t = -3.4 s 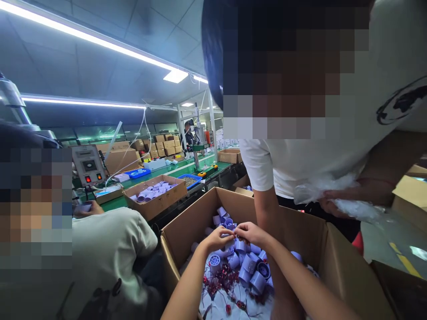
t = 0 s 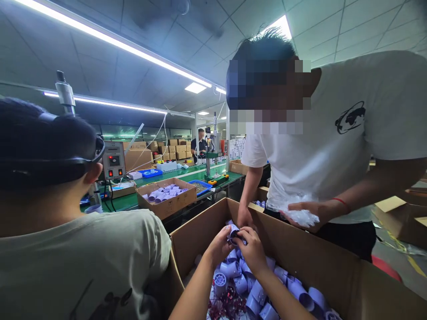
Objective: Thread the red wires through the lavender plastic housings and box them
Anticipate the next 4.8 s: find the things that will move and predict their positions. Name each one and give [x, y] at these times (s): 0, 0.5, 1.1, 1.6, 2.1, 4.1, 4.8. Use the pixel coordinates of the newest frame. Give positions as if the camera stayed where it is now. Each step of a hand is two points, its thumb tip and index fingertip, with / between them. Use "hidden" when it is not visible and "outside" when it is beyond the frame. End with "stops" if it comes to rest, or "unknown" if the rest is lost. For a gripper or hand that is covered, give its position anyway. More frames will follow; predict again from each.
left hand: [232, 225]/[234, 227] [233, 226]/[234, 229] [234, 227]/[236, 229] [239, 234]/[237, 234] [235, 232]/[236, 232] [247, 258]/[240, 252] [244, 264]/[249, 254]
right hand: [234, 236]/[234, 238] [235, 237]/[234, 239] [239, 235]/[237, 229] [235, 235]/[235, 232] [232, 234]/[232, 233] [274, 274]/[275, 275] [251, 244]/[251, 245]

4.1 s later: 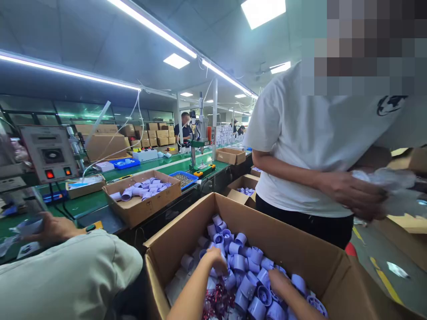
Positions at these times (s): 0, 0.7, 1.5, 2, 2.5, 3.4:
lavender plastic housing: hidden [237, 264] [222, 242] [227, 237] [231, 241] [238, 247]
red wired component: hidden [246, 250] [253, 254] [249, 256] [247, 256] hidden
left hand: [236, 258]/[228, 251] [237, 276]/[240, 261] [228, 257]/[226, 236] [230, 246]/[228, 228] [235, 246]/[233, 234] [238, 247]/[238, 239]
right hand: [261, 268]/[262, 269] [242, 247]/[242, 248] [256, 253]/[252, 250] [253, 254]/[246, 247] [250, 254]/[243, 247] [239, 248]/[238, 254]

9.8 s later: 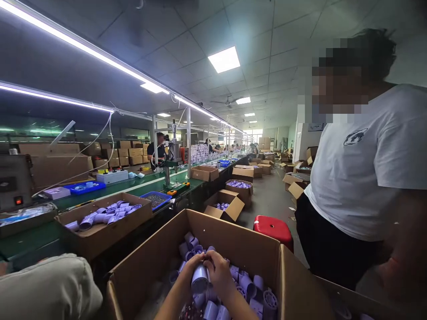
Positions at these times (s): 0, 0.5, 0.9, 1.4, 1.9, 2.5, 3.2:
lavender plastic housing: [199, 278] [197, 266] [195, 257] [201, 262] [203, 266] [202, 266] [208, 270]
red wired component: [204, 259] [213, 254] [220, 264] [214, 266] [211, 272] [211, 278] hidden
right hand: [206, 263]/[203, 262] [214, 246]/[214, 249] [222, 257]/[219, 258] [219, 261]/[216, 262] [214, 264]/[212, 266] [209, 271]/[208, 275] [208, 271]/[204, 268]

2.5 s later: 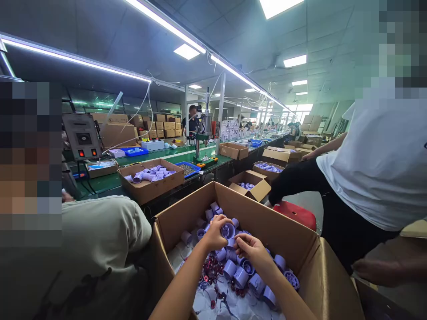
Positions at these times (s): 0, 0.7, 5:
left hand: [224, 242]/[234, 228] [231, 247]/[240, 232] [233, 231]/[234, 243]
right hand: [236, 238]/[233, 240] [233, 237]/[230, 234] [228, 232]/[230, 235]

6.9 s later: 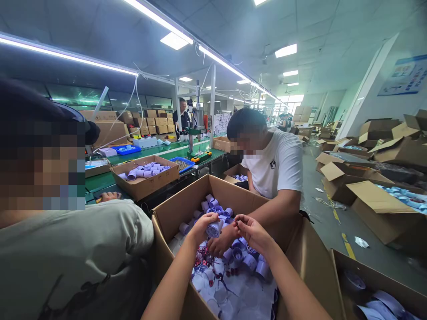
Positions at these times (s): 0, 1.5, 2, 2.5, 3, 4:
lavender plastic housing: [214, 228] [221, 225] [221, 226] [221, 226] [224, 229] [225, 231]
left hand: [221, 214]/[217, 221] [221, 235]/[224, 220] [217, 237]/[226, 221] [217, 238]/[227, 221] [220, 240]/[229, 224] [219, 242]/[229, 229]
right hand: [237, 223]/[235, 221] [236, 228]/[232, 225] [233, 226]/[229, 224] [224, 228]/[224, 223] [225, 231]/[221, 230] [229, 232]/[230, 226]

